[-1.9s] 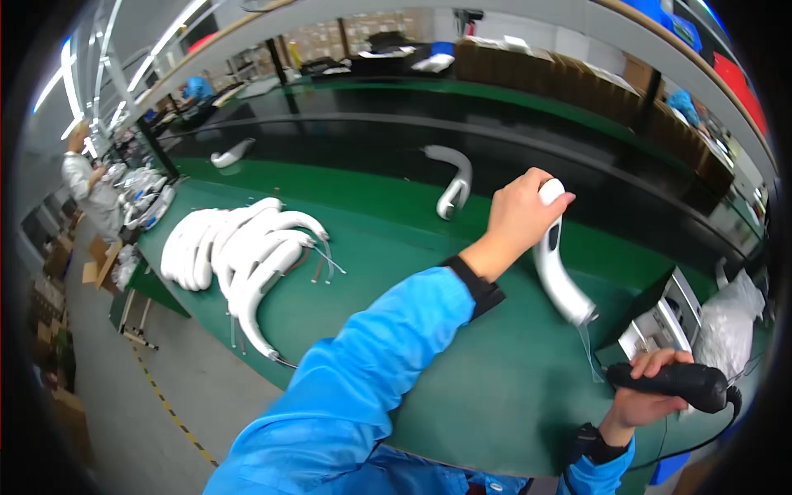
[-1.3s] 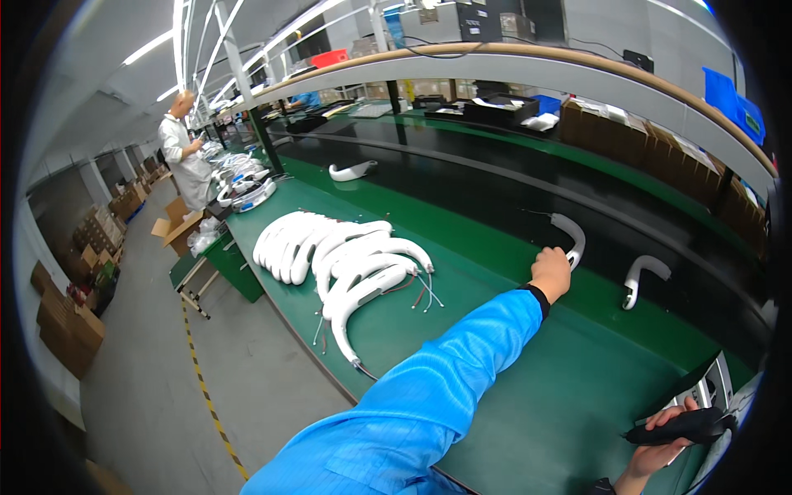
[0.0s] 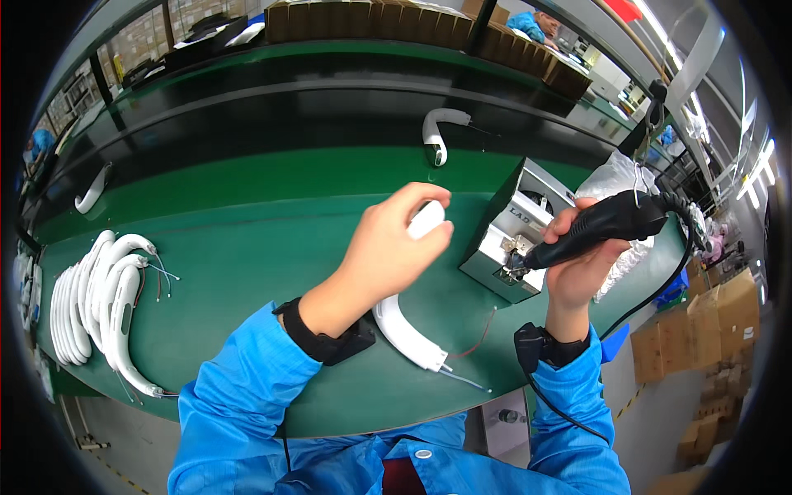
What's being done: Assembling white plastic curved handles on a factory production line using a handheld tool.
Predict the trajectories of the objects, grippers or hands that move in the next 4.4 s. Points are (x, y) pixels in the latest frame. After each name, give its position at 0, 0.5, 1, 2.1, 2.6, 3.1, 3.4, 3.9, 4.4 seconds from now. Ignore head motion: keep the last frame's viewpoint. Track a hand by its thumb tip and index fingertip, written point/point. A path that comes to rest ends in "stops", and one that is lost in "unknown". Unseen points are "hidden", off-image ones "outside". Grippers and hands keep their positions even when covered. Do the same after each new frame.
black electric screwdriver: (596, 228) (576, 222) (516, 288) (599, 227) (535, 275) (490, 290) (482, 289) (540, 271) (524, 268)
white curved plastic handle: (389, 309) (411, 291) (405, 298) (418, 301) (413, 302) (414, 309) (409, 308) (359, 155) (374, 122)
white curved plastic handle: (94, 191) (94, 191) (94, 191) (94, 191) (94, 191) (94, 191) (94, 191) (94, 191) (185, 172)
left hand: (447, 228)/(445, 198) (465, 207)/(472, 217) (469, 206)/(473, 222) (482, 223)/(480, 217) (479, 218)/(478, 211) (483, 220)/(480, 213) (474, 215)/(473, 208) (322, 133)/(297, 134) (223, 148)/(208, 136)
right hand: (631, 249)/(579, 201) (610, 239)/(551, 207) (569, 323)/(481, 265) (641, 253)/(585, 198) (588, 304)/(507, 255) (531, 321)/(449, 280) (524, 318)/(445, 277) (586, 294)/(526, 243) (563, 287)/(509, 246)

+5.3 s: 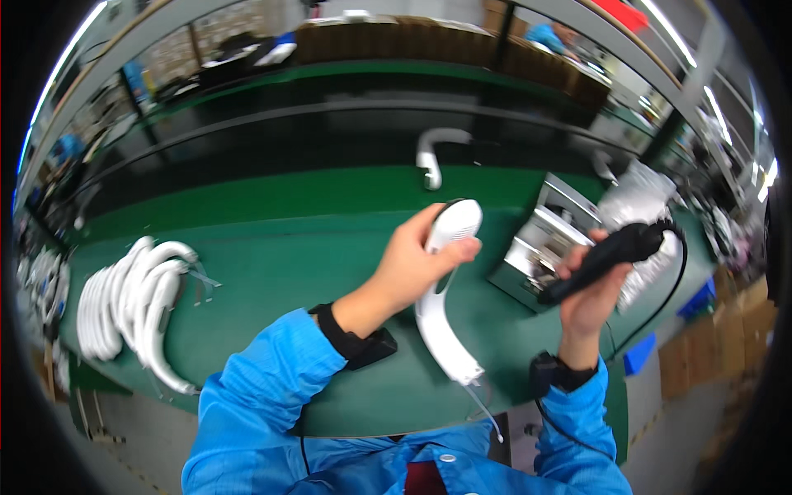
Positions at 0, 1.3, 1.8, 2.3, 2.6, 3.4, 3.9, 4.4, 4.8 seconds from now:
black electric screwdriver: (604, 261) (531, 295) (536, 297) (611, 241) (572, 271) (509, 302) (572, 282) (552, 277) (537, 271)
white curved plastic handle: (432, 303) (419, 286) (428, 285) (447, 283) (426, 285) (400, 301) (357, 229) (318, 139) (318, 139)
left hand: (471, 245)/(465, 214) (494, 234)/(497, 235) (503, 242)/(503, 237) (496, 241)/(499, 237) (493, 236)/(499, 233) (496, 237)/(498, 234) (386, 152)/(368, 150) (298, 198)/(287, 189) (182, 303)/(169, 287)
right hand: (633, 270)/(596, 233) (565, 319)/(501, 280) (575, 323)/(508, 280) (642, 258)/(595, 222) (609, 286)/(554, 249) (543, 325)/(477, 290) (613, 301)/(568, 254) (585, 291)/(541, 248) (553, 285)/(523, 241)

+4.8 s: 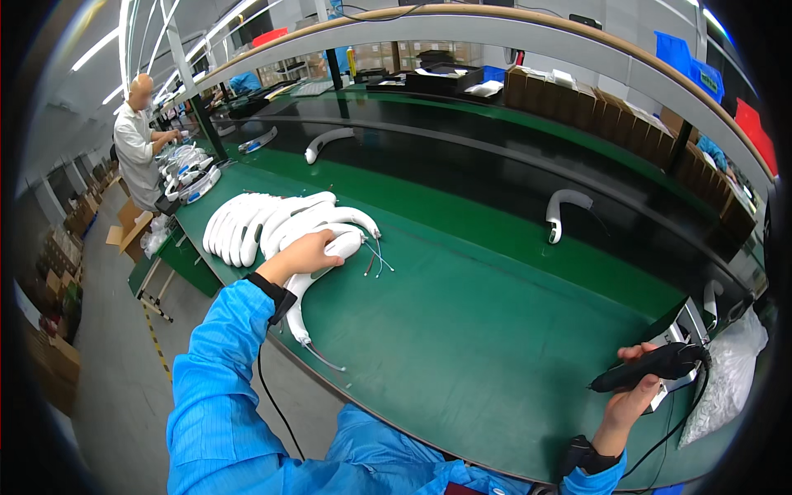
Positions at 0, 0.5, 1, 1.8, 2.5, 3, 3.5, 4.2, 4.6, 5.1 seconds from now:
black electric screwdriver: (650, 368) (692, 389) (707, 365) (642, 377) (641, 376) (709, 364) (647, 380) (623, 370) (673, 393) (662, 379)
white curved plastic handle: (304, 275) (543, 345) (596, 358) (580, 359) (579, 362) (590, 360) (572, 363) (564, 363) (574, 309) (632, 262)
left hand: (340, 262)/(332, 244) (591, 295)/(588, 277) (630, 314)/(632, 314) (635, 316)/(635, 320) (637, 323)/(635, 321) (635, 323)/(633, 321) (636, 323)/(634, 320) (636, 323)/(633, 321) (604, 254)/(594, 243) (523, 205)/(511, 195)
right hand: (657, 381)/(649, 340) (701, 405)/(694, 365) (720, 380)/(707, 344) (655, 402)/(628, 357) (657, 405)/(628, 361) (725, 378)/(709, 343) (667, 408)/(638, 357) (640, 394)/(605, 356) (689, 423)/(681, 369) (675, 404)/(660, 356)

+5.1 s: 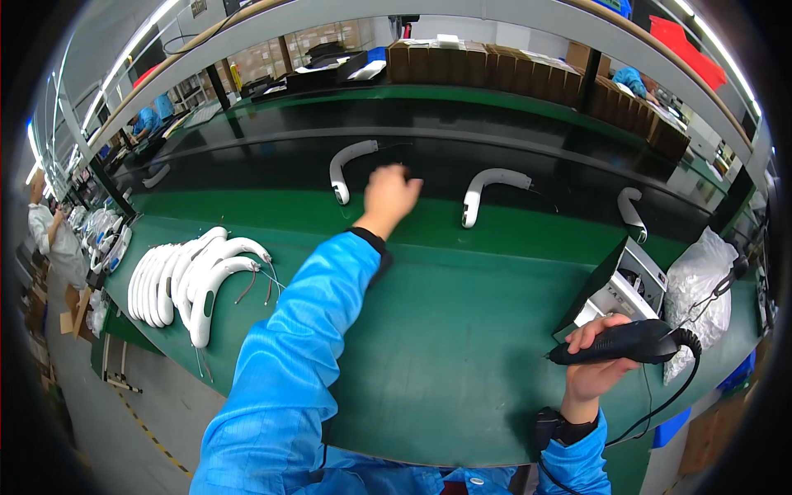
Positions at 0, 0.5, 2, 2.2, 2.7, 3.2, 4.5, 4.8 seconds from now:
black electric screwdriver: (616, 344) (629, 339) (576, 377) (576, 379) (662, 338) (674, 320) (564, 373) (561, 371)
white curved plastic handle: (345, 157) (386, 141) (494, 369) (494, 369) (499, 368) (501, 366) (486, 372) (484, 370)
left hand: (415, 184)/(399, 176) (351, 146)/(331, 145) (570, 314)/(568, 296) stops
right hand: (639, 370)/(607, 317) (644, 365)/(619, 313) (597, 404)/(552, 355) (593, 409)/(550, 358) (689, 371)/(659, 309) (697, 342)/(670, 292) (585, 402)/(539, 346) (585, 406)/(538, 348)

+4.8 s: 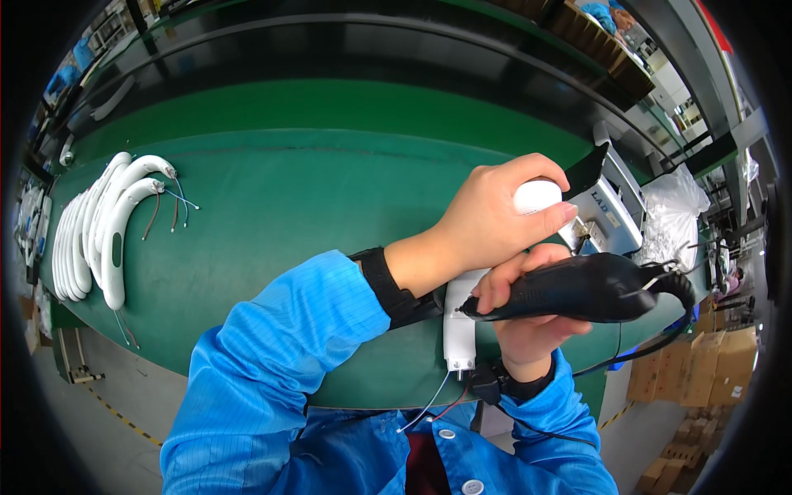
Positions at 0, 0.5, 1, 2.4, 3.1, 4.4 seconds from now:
black electric screwdriver: (564, 291) (559, 289) (611, 275) (676, 273) (630, 262) (685, 260)
white curved plastic handle: (462, 290) (460, 287) (391, 152) (543, 79) stops
white curved plastic handle: (116, 228) (116, 228) (116, 228) (252, 223) (486, 271) (507, 268)
left hand: (568, 214)/(559, 191) (570, 215)/(561, 192) (397, 67)/(372, 60) (134, 194)/(153, 140) (561, 194)/(557, 175) (562, 206)/(553, 181)
right hand: (602, 341)/(527, 258) (597, 333)/(523, 256) (648, 306)/(614, 235) (691, 292)/(672, 235) (647, 281)/(613, 231) (697, 287)/(670, 231)

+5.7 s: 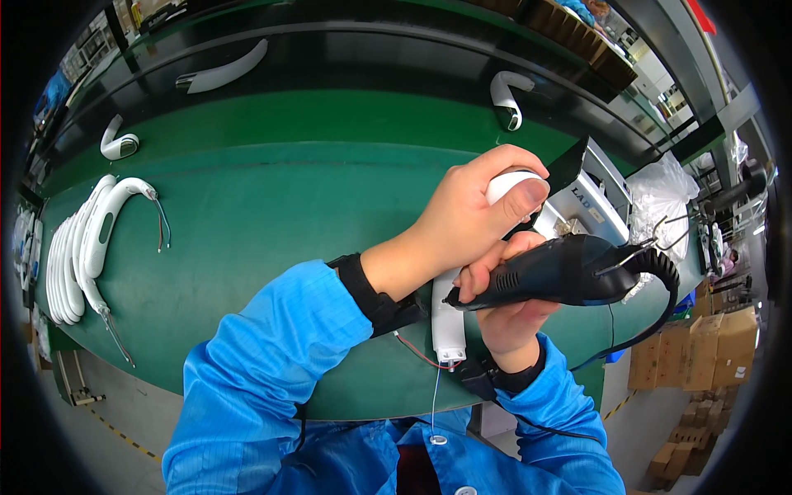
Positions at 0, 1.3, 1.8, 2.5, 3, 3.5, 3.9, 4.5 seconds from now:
black electric screwdriver: (551, 273) (584, 265) (595, 252) (647, 269) (653, 223) (596, 266) (568, 262) (643, 268)
white curved plastic handle: (448, 282) (540, 88) stops
white curved plastic handle: (226, 72) (283, 71) (327, 118) (344, 256) (544, 299) (490, 262) (471, 266) (518, 268)
left hand: (542, 190)/(539, 181) (272, 79)/(269, 65) (400, 165)/(370, 88) (324, 270)/(300, 217) (544, 212)/(540, 187) (550, 193)/(547, 179) (549, 200)/(547, 186) (543, 205)/(539, 186)
right hand: (570, 313)/(508, 247) (605, 297)/(567, 233) (630, 264)/(598, 214) (660, 282)/(645, 230) (671, 237)/(634, 196) (628, 298)/(565, 231) (582, 295)/(518, 239) (656, 302)/(617, 228)

